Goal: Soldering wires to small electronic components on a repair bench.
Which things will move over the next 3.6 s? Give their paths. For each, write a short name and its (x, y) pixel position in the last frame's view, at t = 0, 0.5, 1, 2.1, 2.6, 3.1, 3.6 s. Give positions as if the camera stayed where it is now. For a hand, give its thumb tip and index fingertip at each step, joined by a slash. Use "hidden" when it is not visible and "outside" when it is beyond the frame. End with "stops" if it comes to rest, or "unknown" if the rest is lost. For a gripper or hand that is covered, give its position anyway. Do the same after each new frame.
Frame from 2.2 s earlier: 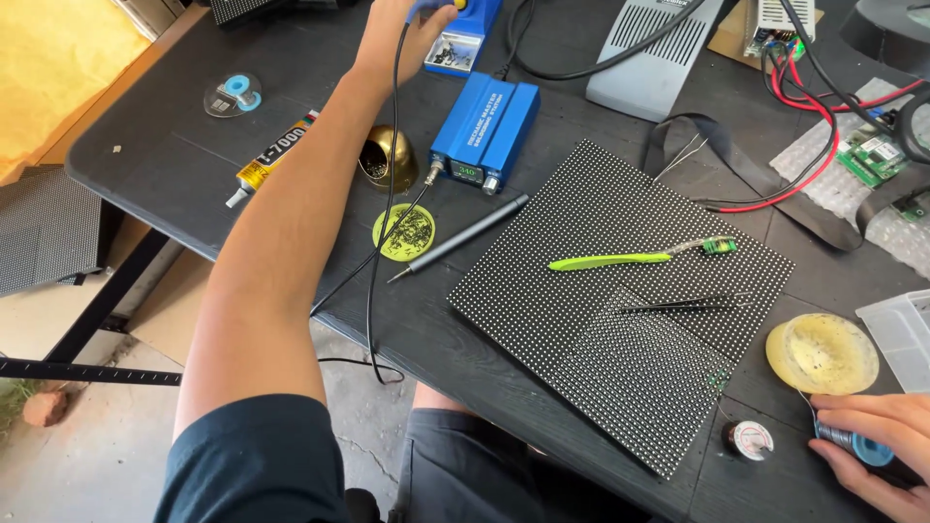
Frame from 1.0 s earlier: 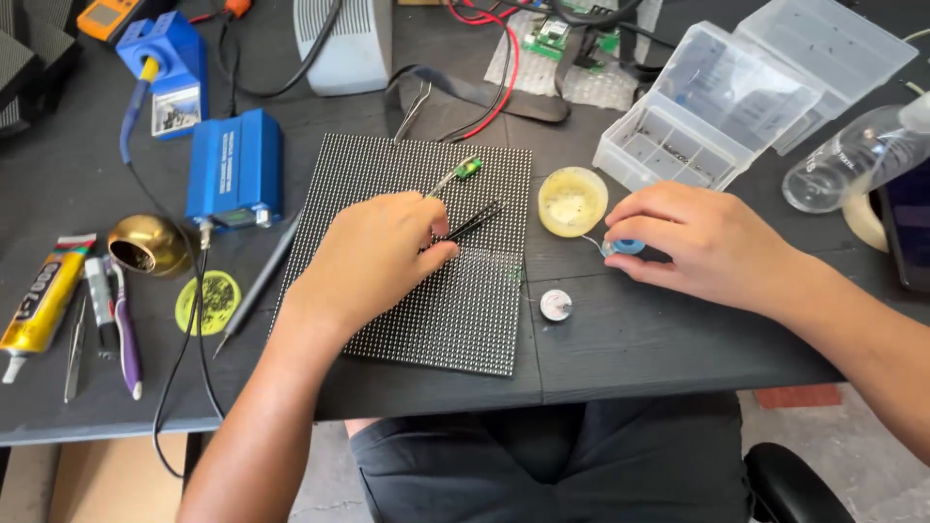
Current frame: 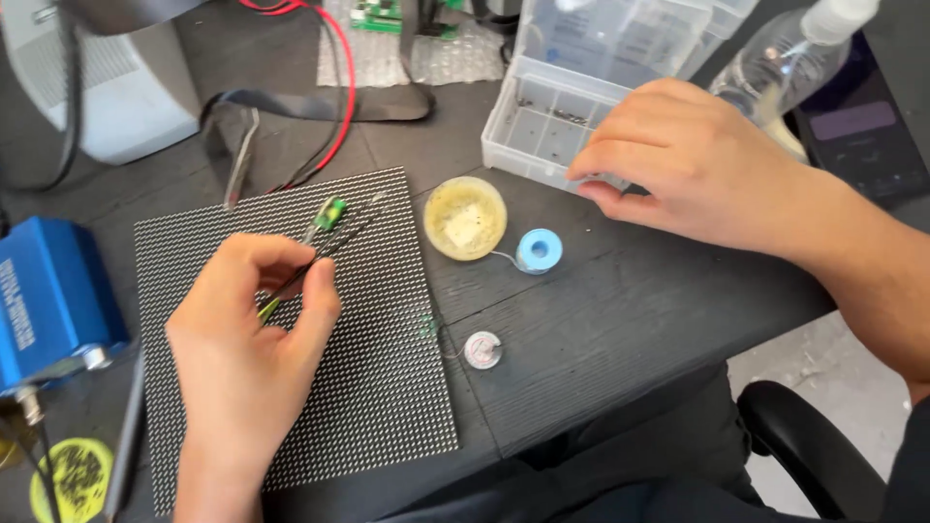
black curved tweezers: (320, 257) (350, 283) (416, 306) (348, 297) outside outside (50, 438)
blue solder wire spool: (538, 251) (538, 251) (538, 251) (531, 254) (524, 263) (517, 272) (509, 283)
clear plastic parts box with open lid: (570, 116) (555, 131) stops
left hand: (320, 264)/(312, 271) (365, 264)/(349, 263) (409, 295)/(396, 285) (290, 330)/(271, 309) outside outside outside
right hand: (580, 174)/(587, 176) (625, 226)/(606, 211) (618, 222)/(619, 229) (551, 250)/(535, 239) unknown

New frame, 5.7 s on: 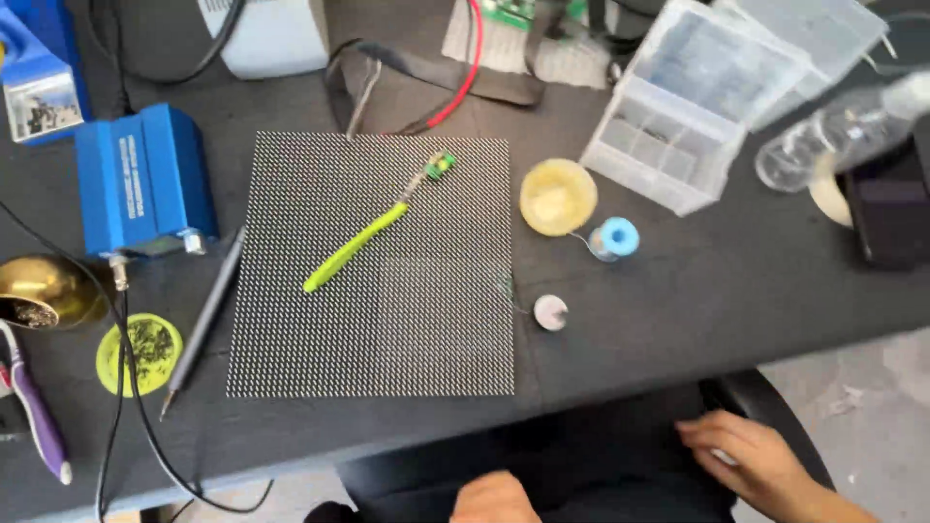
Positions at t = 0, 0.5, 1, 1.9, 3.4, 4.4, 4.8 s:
black curved tweezers: hidden hidden hidden (560, 215) (562, 243) (560, 240) (558, 251)
right hand: (695, 445)/(694, 436) (658, 353)/(647, 340) (635, 291)/(620, 280) (609, 244)/(620, 196) (608, 246)/(623, 198) (607, 240)/(609, 230) (607, 242)/(609, 231)

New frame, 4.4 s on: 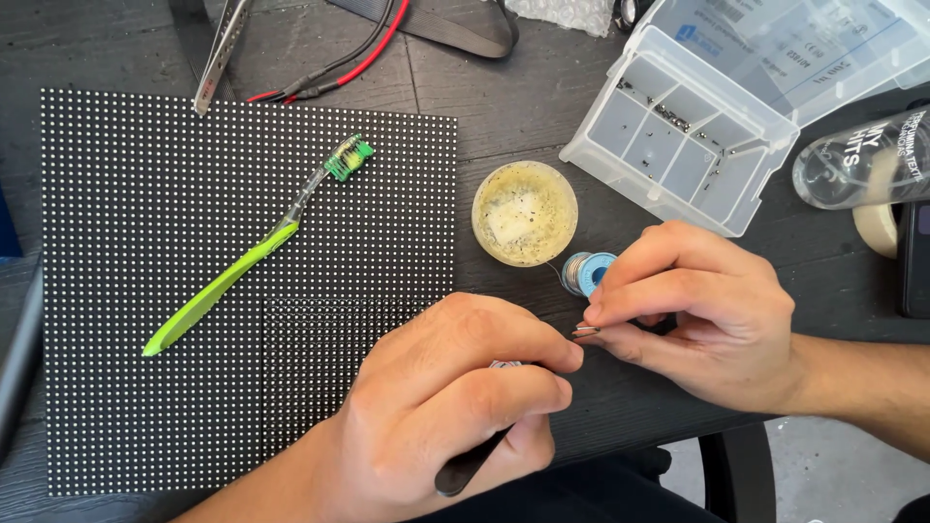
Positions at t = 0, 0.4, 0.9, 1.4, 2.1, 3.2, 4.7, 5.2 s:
black curved tweezers: (509, 424) (503, 439) (503, 457) (496, 451) (502, 441) (497, 457) stops
left hand: (544, 384)/(558, 397) (553, 396)/(564, 397) (556, 404)/(567, 405) (554, 407)/(566, 401) (558, 397)/(567, 398) stops
right hand: (591, 328)/(596, 316) (591, 330)/(596, 318) (595, 338)/(602, 327) (600, 342)/(607, 326) (602, 344)/(607, 327) (582, 346)/(605, 330) stops

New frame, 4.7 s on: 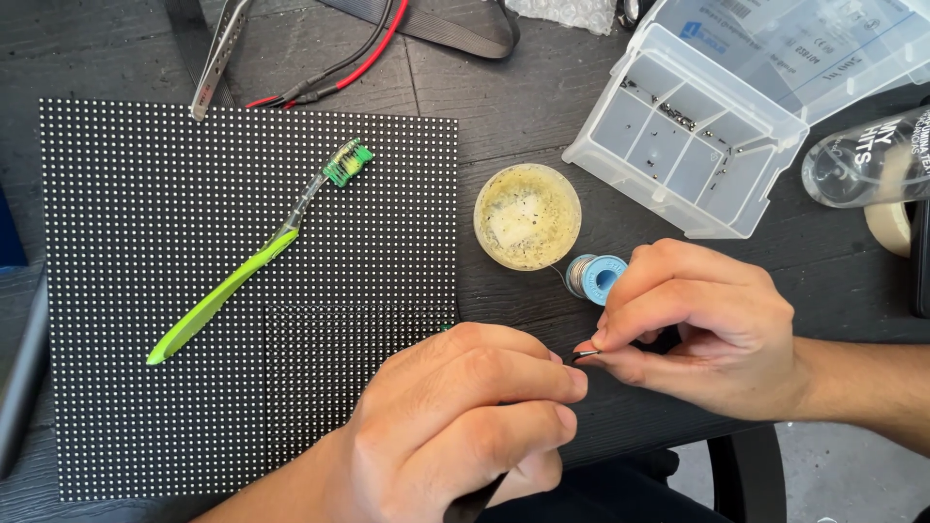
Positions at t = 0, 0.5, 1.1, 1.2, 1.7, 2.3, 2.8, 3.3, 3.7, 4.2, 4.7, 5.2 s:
black curved tweezers: (497, 479) (496, 480) (493, 476) (493, 477) (498, 473) (504, 487) (609, 420) (619, 418) (579, 404) (586, 332) (645, 327) (697, 340)
clear plastic parts box with open lid: (693, 122) (693, 122) (693, 122) (693, 122) (693, 122) (693, 122) (693, 122) (693, 122) (693, 122) (866, 168) (877, 223) (824, 257)
left hand: (556, 419)/(560, 426) (550, 420)/(554, 426) (550, 426)/(558, 424) (550, 426)/(558, 424) (553, 418)/(558, 424) (562, 448)/(564, 429) (642, 469)/(625, 465) (634, 432)/(640, 438) (593, 375)/(616, 389) (594, 337)/(613, 337) (643, 345)/(668, 351) (715, 343)/(740, 342)
right hand: (585, 356)/(603, 337) (587, 360)/(605, 341) (588, 367)/(605, 334) (591, 365)/(602, 331) (598, 356)/(601, 335) (599, 361)/(597, 334) (675, 350)/(668, 334) (743, 171)/(820, 164) (711, 229)/(749, 184) (707, 301)/(754, 298) (721, 353)/(763, 352) (719, 390)/(723, 371)

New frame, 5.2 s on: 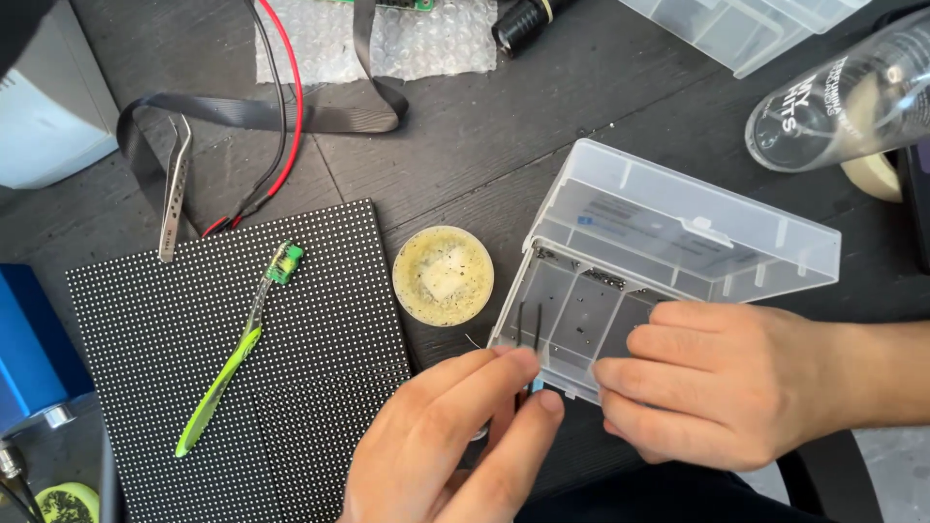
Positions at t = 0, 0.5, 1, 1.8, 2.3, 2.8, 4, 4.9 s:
black curved tweezers: (520, 395) (542, 364) (541, 355) (495, 348) (503, 302) (505, 295) (503, 293) (512, 324)
clear plastic parts box with open lid: (613, 298) (621, 313) (628, 317) (618, 322) (615, 321) (614, 320) (611, 317) (607, 305)
left hand: (546, 392)/(558, 392) (567, 391)/(572, 374) (567, 355)/(571, 348) (510, 348)/(529, 336) (512, 349)/(521, 342) (508, 344)/(521, 335) (504, 344)/(522, 328) (516, 375)/(527, 371)
right hand: (609, 421)/(617, 398) (616, 424)/(635, 406) (613, 436)/(646, 414) (605, 438)/(639, 426) (599, 435)/(635, 420) (603, 436)/(636, 423) (604, 429)/(637, 417) (616, 431)/(625, 401)

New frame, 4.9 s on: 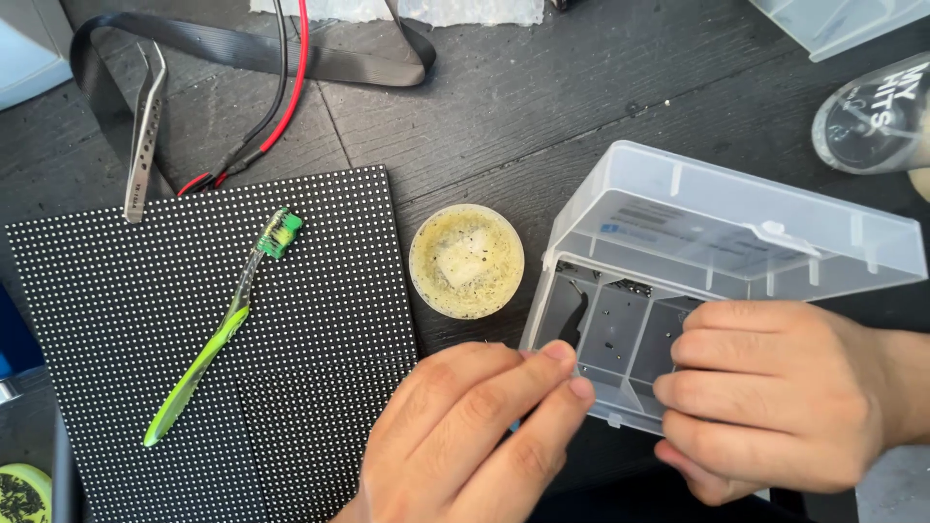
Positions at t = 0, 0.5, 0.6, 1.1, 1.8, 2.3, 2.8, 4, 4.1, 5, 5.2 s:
black curved tweezers: (567, 334) (489, 416) (476, 422) (477, 436) (473, 447) (394, 519) outside outside stops
clear plastic parts box with open lid: (651, 308) (637, 300) (623, 283) stops
left hand: (572, 399)/(583, 394) (480, 426)/(485, 429) (464, 426)/(482, 432) (478, 436)/(490, 439) (477, 468)/(445, 395) outside/(366, 487) outside outside outside outside outside
right hand: (660, 456)/(672, 421) (645, 469)/(636, 409) (650, 472)/(651, 401) (602, 404)/(615, 379) (616, 427)/(644, 408) (561, 478)/(571, 461) (565, 468)/(553, 440) (581, 456)/(574, 429) (580, 453)/(574, 427) (581, 453)/(573, 423) (577, 459)/(569, 428)

